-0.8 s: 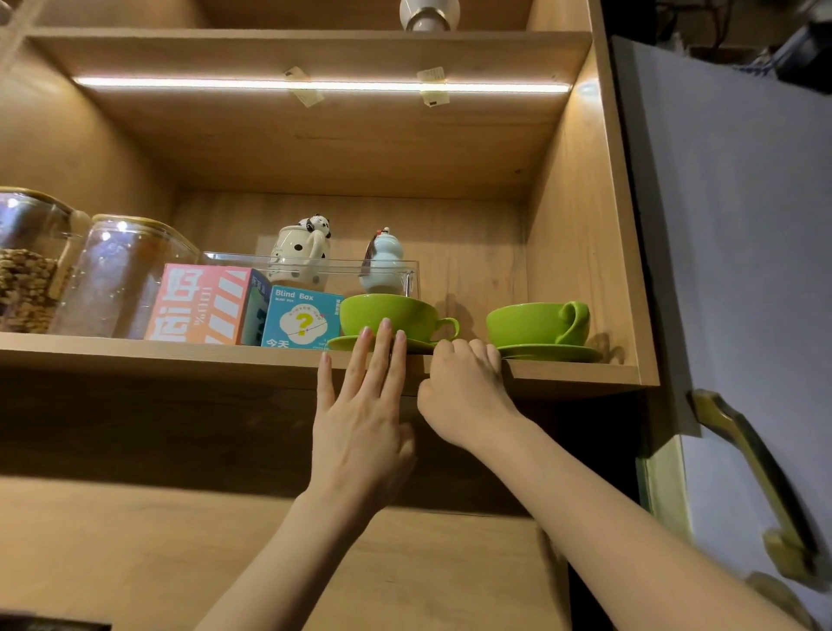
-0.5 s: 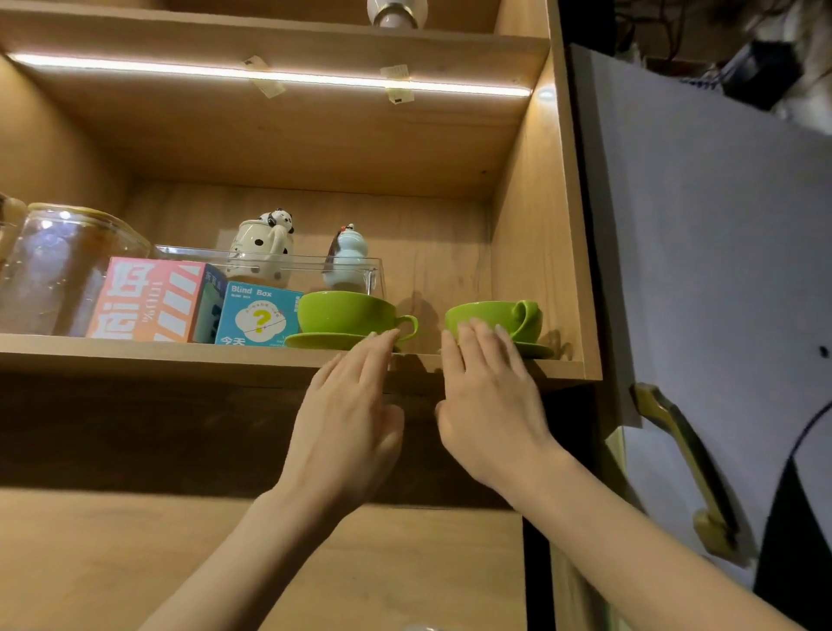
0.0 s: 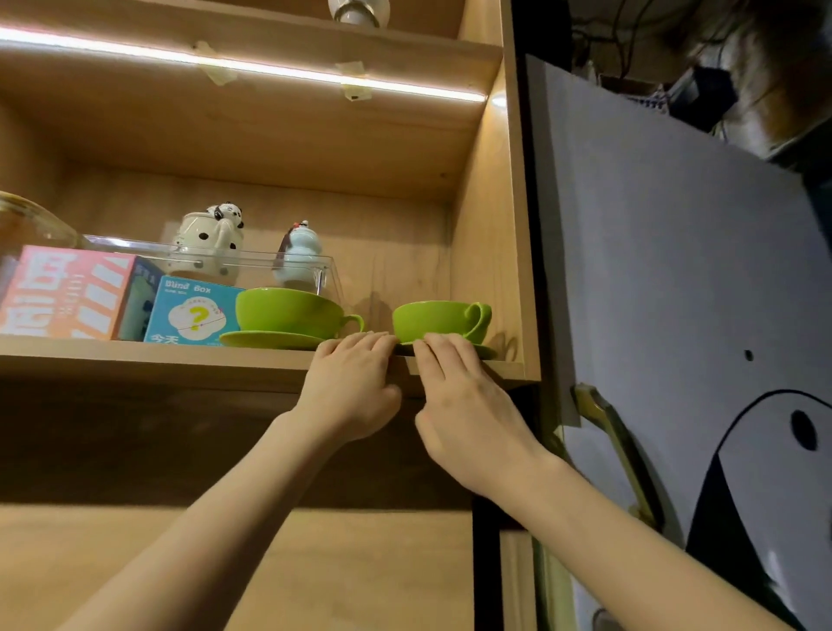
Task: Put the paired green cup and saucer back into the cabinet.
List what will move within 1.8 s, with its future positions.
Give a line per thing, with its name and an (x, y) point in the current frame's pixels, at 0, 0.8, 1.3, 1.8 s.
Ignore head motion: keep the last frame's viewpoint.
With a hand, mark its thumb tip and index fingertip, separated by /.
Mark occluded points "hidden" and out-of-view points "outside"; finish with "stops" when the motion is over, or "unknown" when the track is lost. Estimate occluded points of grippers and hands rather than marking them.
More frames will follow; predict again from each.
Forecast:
left hand: (395, 376)/(403, 323) (425, 404)/(429, 320) (408, 415)/(401, 330) (401, 431)/(397, 333)
right hand: (422, 405)/(416, 337) (474, 397)/(467, 328) (459, 394)/(464, 328) (474, 421)/(475, 350)

